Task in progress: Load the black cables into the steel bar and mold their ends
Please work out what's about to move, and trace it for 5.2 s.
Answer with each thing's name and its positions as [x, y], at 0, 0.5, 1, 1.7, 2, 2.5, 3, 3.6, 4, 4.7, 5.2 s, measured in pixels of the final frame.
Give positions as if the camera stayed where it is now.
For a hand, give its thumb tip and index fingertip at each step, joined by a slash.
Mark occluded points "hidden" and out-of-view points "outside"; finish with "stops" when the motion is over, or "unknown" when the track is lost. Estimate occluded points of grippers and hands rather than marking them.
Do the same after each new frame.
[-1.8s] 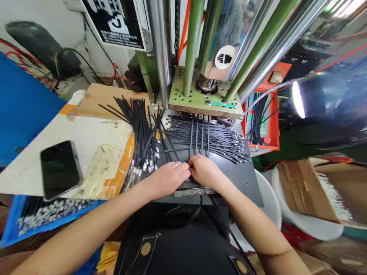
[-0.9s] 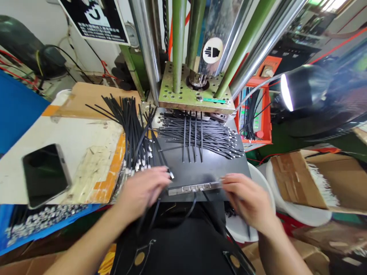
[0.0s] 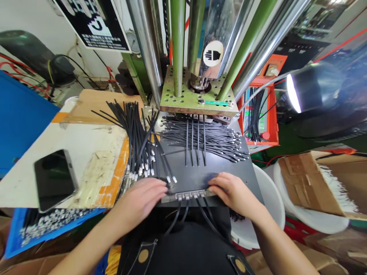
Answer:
slotted steel bar: [189, 196] [187, 196] [187, 196] [187, 196] [187, 196] [187, 196] [187, 196] [187, 196] [187, 196] [189, 196] [195, 113]
slotted steel bar: hidden hidden hidden [193, 108] [195, 110] [197, 112] [215, 161] [221, 167] [222, 165] [226, 172] [226, 172]
bunch of four black cables: [196, 141] [196, 141] [196, 141] [196, 141] [195, 141] [194, 151] [206, 190] [205, 188] [204, 187] [202, 138] hidden
bunch of four black cables: [193, 215] [191, 213] [191, 213] [191, 213] [191, 213] [191, 213] [191, 213] [191, 213] [191, 213] [188, 212] [194, 145]
bunch of four black cables: hidden [163, 152] [167, 162] [171, 162] stops
left hand: [160, 192]/[168, 186] [155, 178]/[167, 168] [163, 180]/[170, 168] [172, 119]/[174, 117] unknown
right hand: [207, 186]/[205, 186] [174, 172]/[176, 165] [175, 189]/[178, 171] [211, 109]/[207, 107] [209, 95]/[207, 93] [216, 115]/[212, 107] [226, 166]/[221, 165] unknown

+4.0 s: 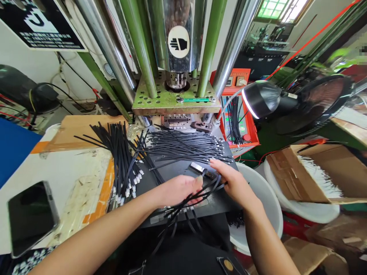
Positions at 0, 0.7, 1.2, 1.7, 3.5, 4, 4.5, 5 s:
slotted steel bar: [179, 209] [180, 210] [179, 126] [178, 125] hidden hidden hidden hidden
slotted steel bar: [208, 173] [213, 179] [213, 179] [213, 179] [213, 179] [210, 176] [171, 203] [165, 210]
bunch of four black cables: [192, 199] [186, 149] hidden hidden hidden hidden hidden hidden
bunch of four black cables: [181, 228] [179, 227] [181, 156] [179, 151] stops
left hand: [205, 180]/[201, 194] [153, 222]/[155, 218] [159, 125]/[162, 122] unknown
right hand: [222, 178]/[204, 165] [204, 202]/[194, 194] [193, 118]/[188, 114] [185, 119]/[185, 115] [221, 209]/[221, 208] [215, 182]/[215, 174] [190, 204]/[184, 200] [171, 187]/[171, 188]

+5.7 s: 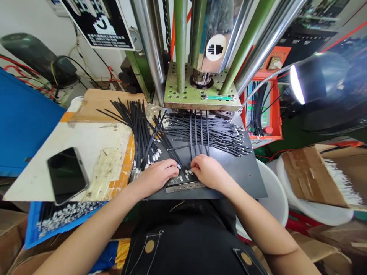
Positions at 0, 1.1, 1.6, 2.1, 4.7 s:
slotted steel bar: [187, 186] [187, 186] [187, 186] [199, 184] [190, 186]
bunch of four black cables: [173, 155] [175, 157] [176, 160] [177, 189] [198, 205]
left hand: [173, 173]/[176, 177] [164, 174]/[170, 170] unknown
right hand: [196, 167]/[193, 168] [191, 171]/[189, 169] [213, 166]/[210, 168] [228, 186]/[220, 190] [211, 185]/[207, 179]

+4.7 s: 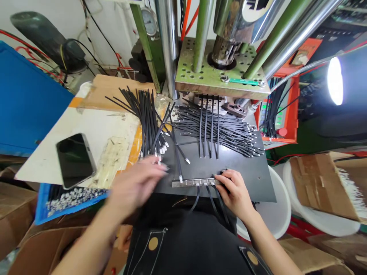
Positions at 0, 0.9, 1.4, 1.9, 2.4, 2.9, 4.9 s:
slotted steel bar: hidden [209, 99] [213, 126] [218, 159] [228, 160] [226, 155] [230, 161]
slotted steel bar: [196, 183] [198, 183] [198, 183] [198, 183] [198, 183] [198, 183] [206, 105]
bunch of four black cables: [209, 128] [209, 129] [212, 154] [215, 189] [214, 177] [218, 172] hidden
bunch of four black cables: [204, 202] [200, 196] [200, 196] [200, 196] [200, 196] [200, 196] [200, 137]
left hand: [159, 183]/[163, 181] [188, 94]/[190, 93] unknown
right hand: [218, 184]/[214, 177] [233, 96]/[229, 93] unknown

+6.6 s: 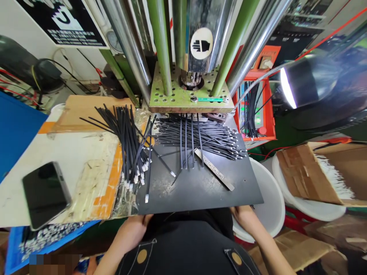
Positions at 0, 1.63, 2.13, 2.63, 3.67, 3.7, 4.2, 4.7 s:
slotted steel bar: [214, 170] [214, 170] [186, 194] [185, 194] hidden hidden [180, 198] [179, 199]
bunch of four black cables: hidden hidden [206, 222] [201, 224] [174, 219] [173, 220] [177, 224] [183, 227]
left hand: [146, 217]/[150, 220] [111, 226]/[110, 213] [113, 235]/[115, 223] [158, 199]/[164, 200] [165, 214]/[172, 212] [165, 214]/[171, 212] [164, 215]/[172, 213] [155, 205]/[162, 198]

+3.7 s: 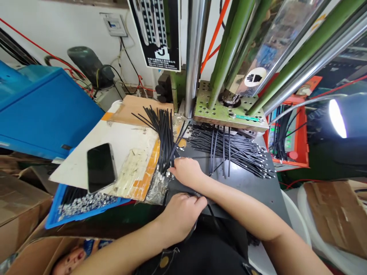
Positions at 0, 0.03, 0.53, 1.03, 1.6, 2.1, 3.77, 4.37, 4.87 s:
slotted steel bar: hidden hidden hidden hidden hidden hidden [222, 121] [256, 176] [251, 176]
bunch of four black cables: [220, 151] [220, 151] [220, 151] [220, 151] [220, 151] [220, 151] [211, 159] [224, 194] [219, 195]
bunch of four black cables: [208, 214] [207, 214] [211, 219] [219, 222] [218, 221] [221, 222] [224, 214] stops
left hand: [195, 209]/[200, 209] [195, 209]/[200, 209] [194, 210]/[201, 209] [187, 197]/[192, 194] [155, 208]/[151, 216] unknown
right hand: [170, 168]/[177, 167] [170, 167]/[176, 167] [270, 192]/[265, 191] [222, 203]/[217, 208] [229, 204]/[225, 197] [231, 203]/[228, 196] [240, 124]/[235, 119] [272, 180]/[262, 179] [268, 194]/[261, 177]

